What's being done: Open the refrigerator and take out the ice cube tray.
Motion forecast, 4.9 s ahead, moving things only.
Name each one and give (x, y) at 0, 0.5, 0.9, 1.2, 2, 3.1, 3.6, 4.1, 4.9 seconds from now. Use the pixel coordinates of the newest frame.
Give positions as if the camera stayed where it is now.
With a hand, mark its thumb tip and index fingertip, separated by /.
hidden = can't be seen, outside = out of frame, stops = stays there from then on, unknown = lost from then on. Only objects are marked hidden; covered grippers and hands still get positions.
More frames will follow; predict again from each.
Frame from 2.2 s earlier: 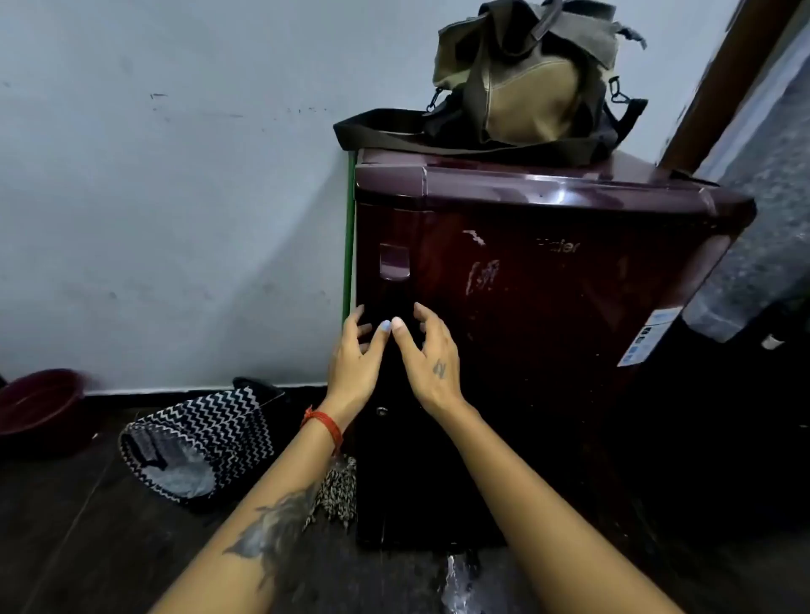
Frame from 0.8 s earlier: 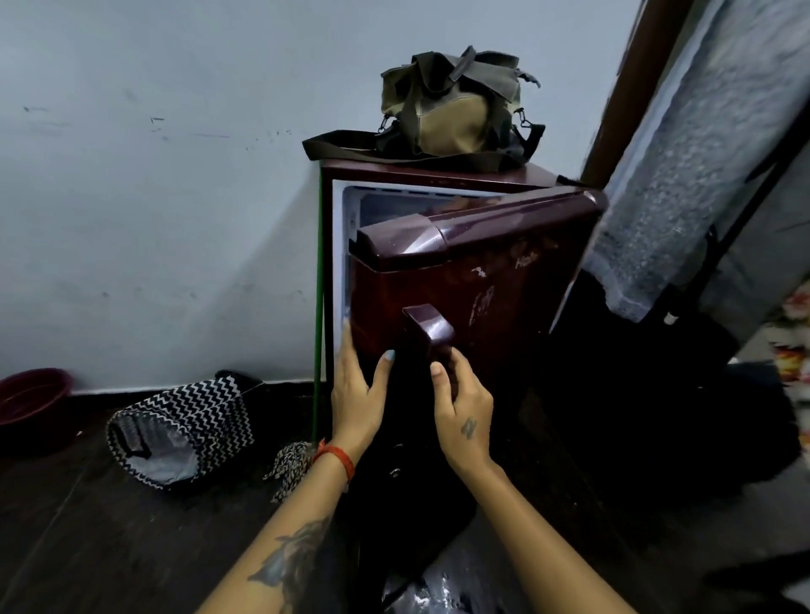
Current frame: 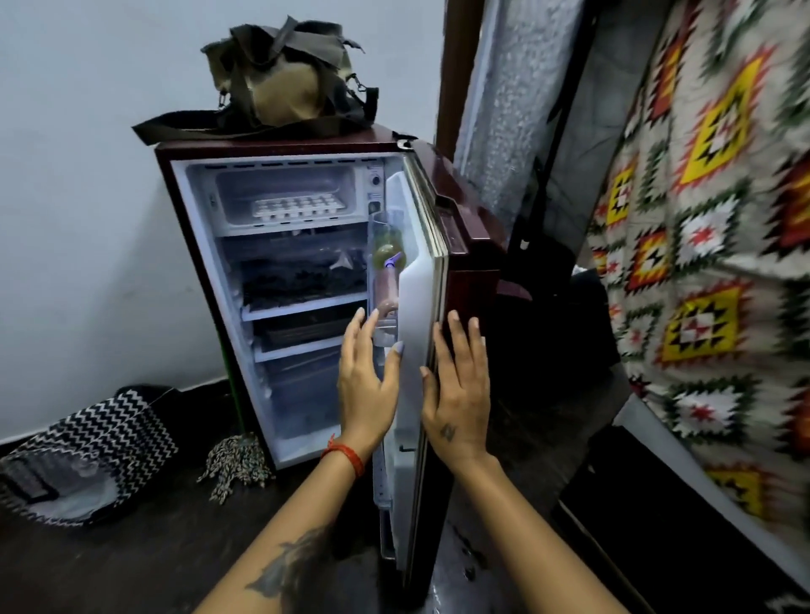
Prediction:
maroon refrigerator door: (420, 354) (472, 346) (485, 329) (489, 326) (506, 310) stops
white ice cube tray: (297, 206) (297, 206) (297, 206) (297, 206) (297, 206) (297, 206) (297, 206) (297, 206) (313, 235)
left hand: (397, 340)/(378, 306) (499, 300)/(483, 267) (546, 298)/(533, 262) (563, 294)/(555, 260) (489, 305)/(469, 283) (295, 236)/(270, 223) (269, 205)/(243, 208) (259, 216)/(260, 218) (270, 254)/(262, 248)
right hand: (430, 363)/(444, 322) (533, 334)/(576, 307) (581, 305)/(635, 284) (602, 296)/(651, 277) (507, 320)/(527, 308) (322, 231)/(342, 222) (326, 202)/(344, 199) (333, 202)/(340, 208) (355, 239)/(361, 232)

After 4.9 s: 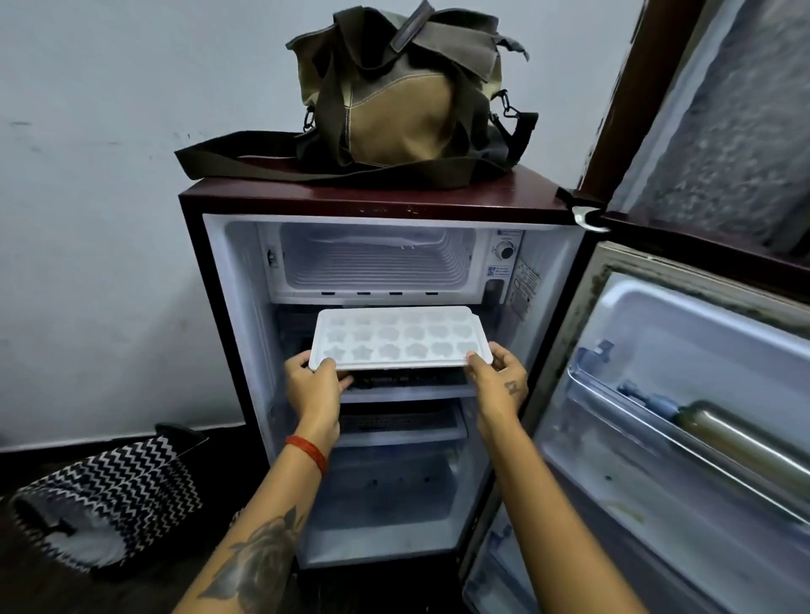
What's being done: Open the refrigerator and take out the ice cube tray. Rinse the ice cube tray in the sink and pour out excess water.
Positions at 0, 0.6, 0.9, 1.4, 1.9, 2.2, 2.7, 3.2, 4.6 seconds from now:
white ice cube tray: (400, 338) (501, 515) (613, 609) outside hidden hidden hidden hidden hidden
left hand: (329, 365)/(319, 352) (392, 553)/(396, 511) outside/(471, 575) outside unknown
right hand: (465, 355)/(477, 345) (613, 575)/(635, 552) outside outside unknown

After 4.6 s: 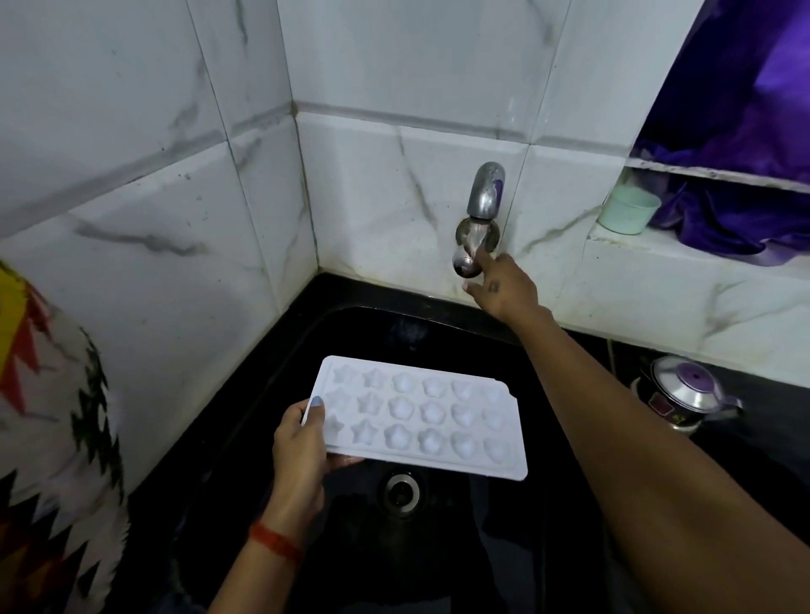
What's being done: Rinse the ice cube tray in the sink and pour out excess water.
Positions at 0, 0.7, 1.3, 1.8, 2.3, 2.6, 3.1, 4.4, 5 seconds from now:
white ice cube tray: (418, 417) (433, 414) (442, 402) (471, 385) (500, 394) (466, 397) (407, 386) (469, 409) (495, 406)
left hand: (317, 396)/(330, 399) (340, 393)/(353, 390) (353, 409)/(372, 391) (390, 405)/(392, 371) (425, 408)/(433, 371) (389, 400)/(397, 358) (330, 394)/(330, 353) (370, 384)/(390, 402) (414, 378)/(427, 367)
right hand: (464, 281)/(468, 241) (521, 404)/(519, 406) (549, 406)/(532, 389) (562, 398)/(560, 370) (588, 422)/(581, 393) (552, 437)/(541, 409) (494, 412)/(484, 386) (546, 370)/(553, 392) (575, 389)/(574, 410)

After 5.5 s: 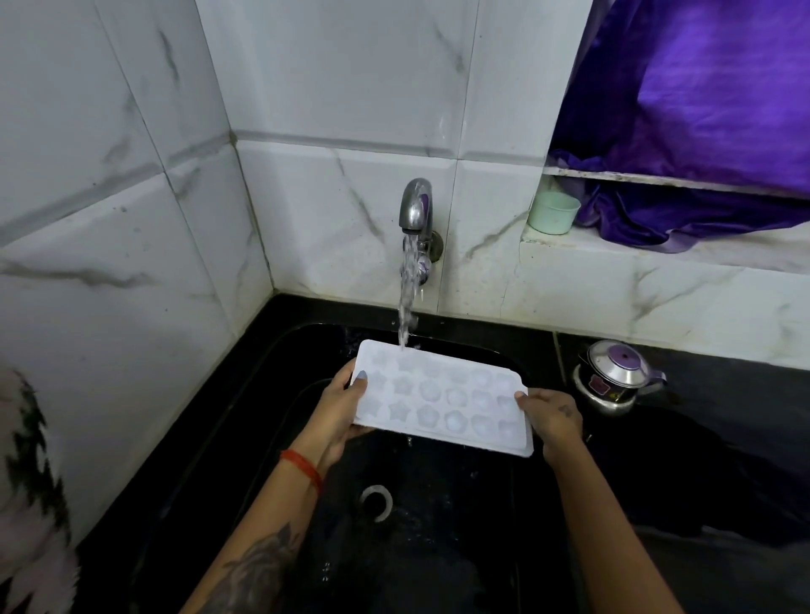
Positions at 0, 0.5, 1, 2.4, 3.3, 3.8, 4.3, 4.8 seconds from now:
white ice cube tray: (442, 398) (387, 395) (369, 396) (374, 391) (401, 432) (423, 447) (438, 457) (441, 457)
left hand: (367, 371)/(375, 355) (305, 376)/(313, 368) (283, 387)/(291, 375) (284, 383)/(294, 375) (303, 402)/(315, 400) (317, 422)/(326, 419) (323, 432)/(332, 426) (326, 436)/(334, 430)
right hand: (512, 393)/(510, 397) (461, 385)/(459, 380) (433, 314)/(437, 332) (433, 294)/(439, 308) (461, 414)/(467, 395) (487, 432)/(489, 407) (497, 442)/(497, 422) (494, 445)/(494, 418)

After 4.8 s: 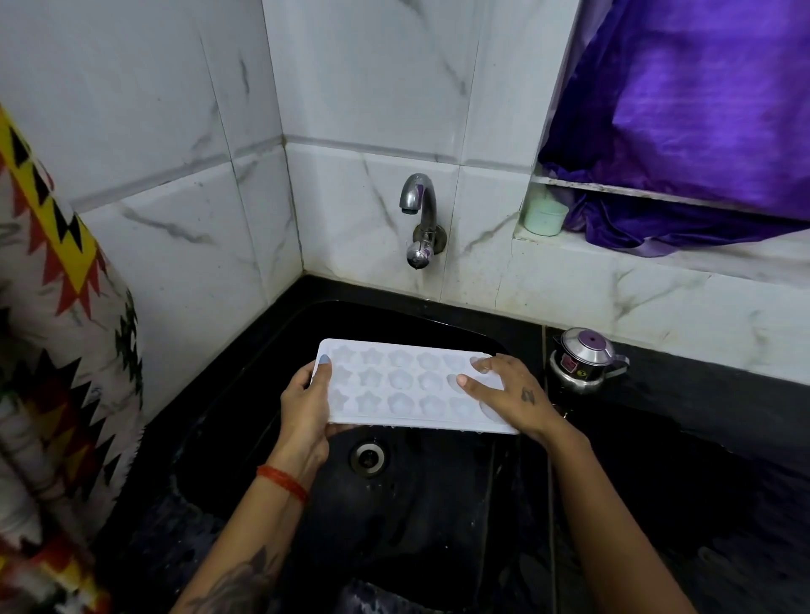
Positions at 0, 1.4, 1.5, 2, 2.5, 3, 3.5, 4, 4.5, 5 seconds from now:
right hand: (457, 381)/(464, 367) (431, 371)/(441, 364) (432, 373)/(441, 364) (435, 373)/(440, 365) (432, 375)/(439, 363) (435, 380)/(446, 376) (414, 377)/(422, 359) (413, 376)/(414, 365) (409, 377)/(415, 362) (406, 380)/(413, 372)

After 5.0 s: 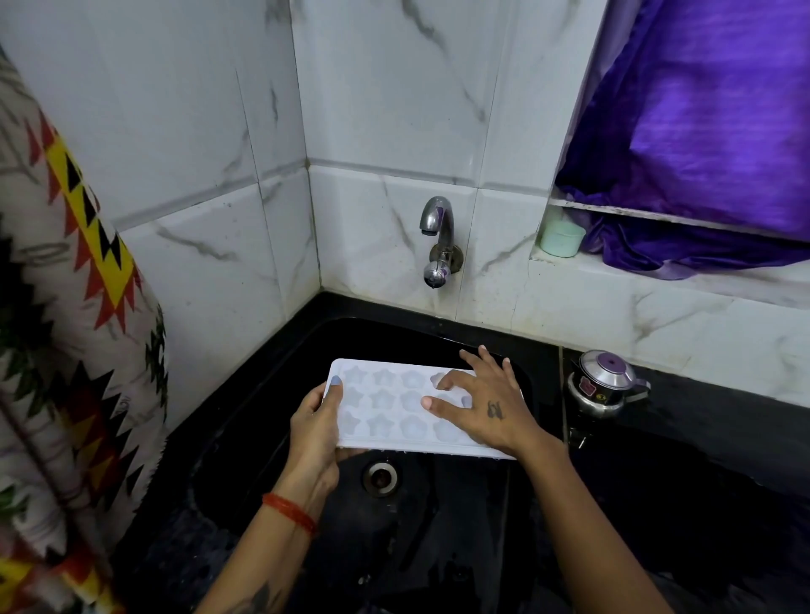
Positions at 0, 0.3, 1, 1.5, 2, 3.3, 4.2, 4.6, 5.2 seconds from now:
white ice cube tray: (428, 409) (426, 409) (425, 409) (426, 410) (430, 411) (441, 410) (446, 413) (448, 415) (453, 415)
left hand: (339, 376)/(350, 380) (338, 375)/(347, 377) (334, 376)/(345, 378) (334, 377)/(345, 381) (339, 377)/(350, 381) (348, 376)/(359, 378) (353, 377)/(363, 378) stops
right hand: (424, 399)/(430, 391) (427, 400)/(431, 390) (390, 395)/(402, 376) (393, 398)/(404, 390) (398, 398)/(402, 384) (382, 394)/(388, 373) (383, 397)/(385, 380) (384, 399)/(391, 386) (357, 390)/(369, 375)

